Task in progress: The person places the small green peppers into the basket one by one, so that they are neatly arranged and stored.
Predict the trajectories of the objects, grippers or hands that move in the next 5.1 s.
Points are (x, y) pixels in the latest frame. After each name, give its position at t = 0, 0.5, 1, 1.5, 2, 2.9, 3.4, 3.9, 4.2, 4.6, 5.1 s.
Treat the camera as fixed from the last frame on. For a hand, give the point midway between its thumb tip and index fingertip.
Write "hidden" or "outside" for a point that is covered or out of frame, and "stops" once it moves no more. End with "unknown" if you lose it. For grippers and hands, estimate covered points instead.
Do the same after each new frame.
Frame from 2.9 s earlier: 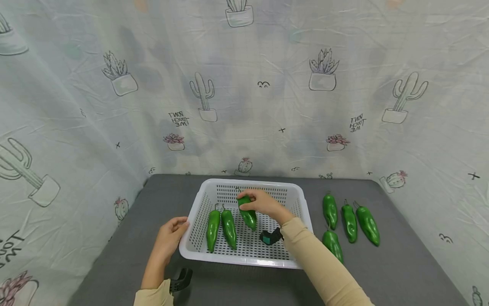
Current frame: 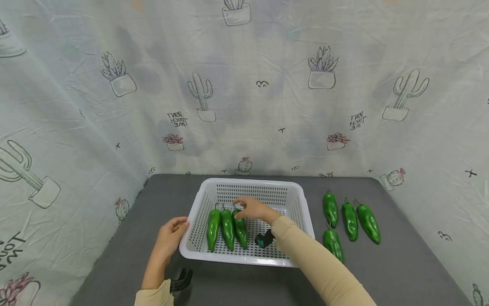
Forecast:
green pepper: (334, 248) (334, 248) (334, 248) (334, 248) (334, 248) (334, 248) (333, 258) (332, 258) (332, 257) (332, 250) (333, 234)
right hand: (230, 211) (240, 203) (260, 194) (297, 191) (330, 209) (331, 243) (326, 244) (324, 245) (325, 244) (326, 238) (327, 221)

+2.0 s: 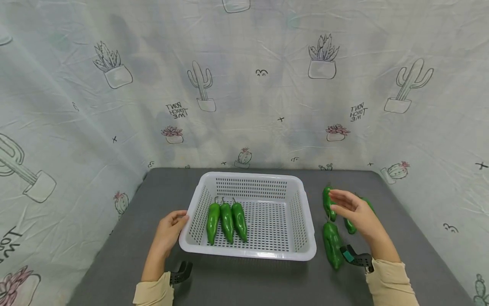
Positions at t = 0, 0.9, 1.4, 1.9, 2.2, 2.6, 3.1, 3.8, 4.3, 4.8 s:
green pepper: (332, 246) (332, 246) (333, 250) (333, 250) (332, 248) (332, 240) (333, 224) (316, 203) (289, 194) (266, 192)
right hand: (330, 200) (330, 235) (326, 235) (324, 236) (324, 236) (326, 229) (327, 212) (311, 192) (285, 184) (259, 184)

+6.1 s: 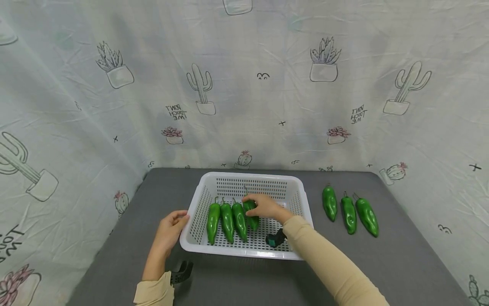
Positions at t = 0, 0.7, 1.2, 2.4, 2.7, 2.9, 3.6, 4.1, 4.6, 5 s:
right hand: (241, 208) (240, 216) (240, 216) (260, 187) (277, 178) (286, 173) (332, 178) (361, 197) (362, 212) (361, 214)

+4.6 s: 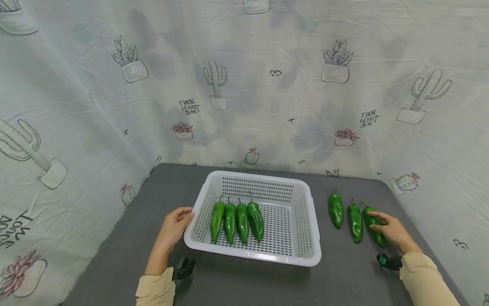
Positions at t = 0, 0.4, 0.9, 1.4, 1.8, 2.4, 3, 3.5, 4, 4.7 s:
green pepper: (374, 226) (375, 227) (377, 227) (374, 210) (349, 195) (302, 187) (271, 200) (265, 208) (264, 214) (266, 223)
right hand: (369, 220) (369, 222) (372, 221) (369, 204) (344, 188) (296, 183) (263, 196) (256, 206) (255, 213) (258, 221)

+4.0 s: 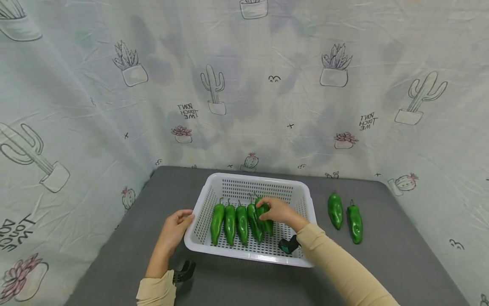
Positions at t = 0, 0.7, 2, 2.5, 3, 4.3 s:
green pepper: (264, 215) (267, 224) stops
right hand: (255, 214) (258, 223) (259, 211) (275, 192) (309, 178) (348, 214)

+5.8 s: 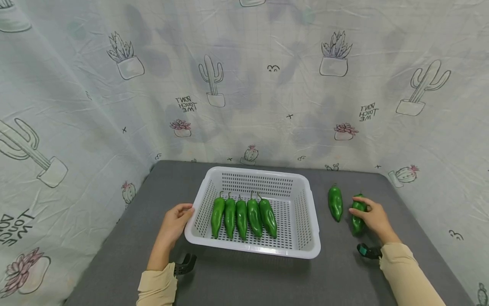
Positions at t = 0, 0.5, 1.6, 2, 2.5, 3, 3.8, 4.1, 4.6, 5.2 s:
green pepper: (358, 215) (345, 197) (300, 190) (284, 198) (279, 208) (280, 216) (280, 220) stops
right hand: (351, 204) (338, 187) (290, 183) (273, 192) (268, 204) (270, 211) (272, 214) (272, 216) (271, 212) (267, 204)

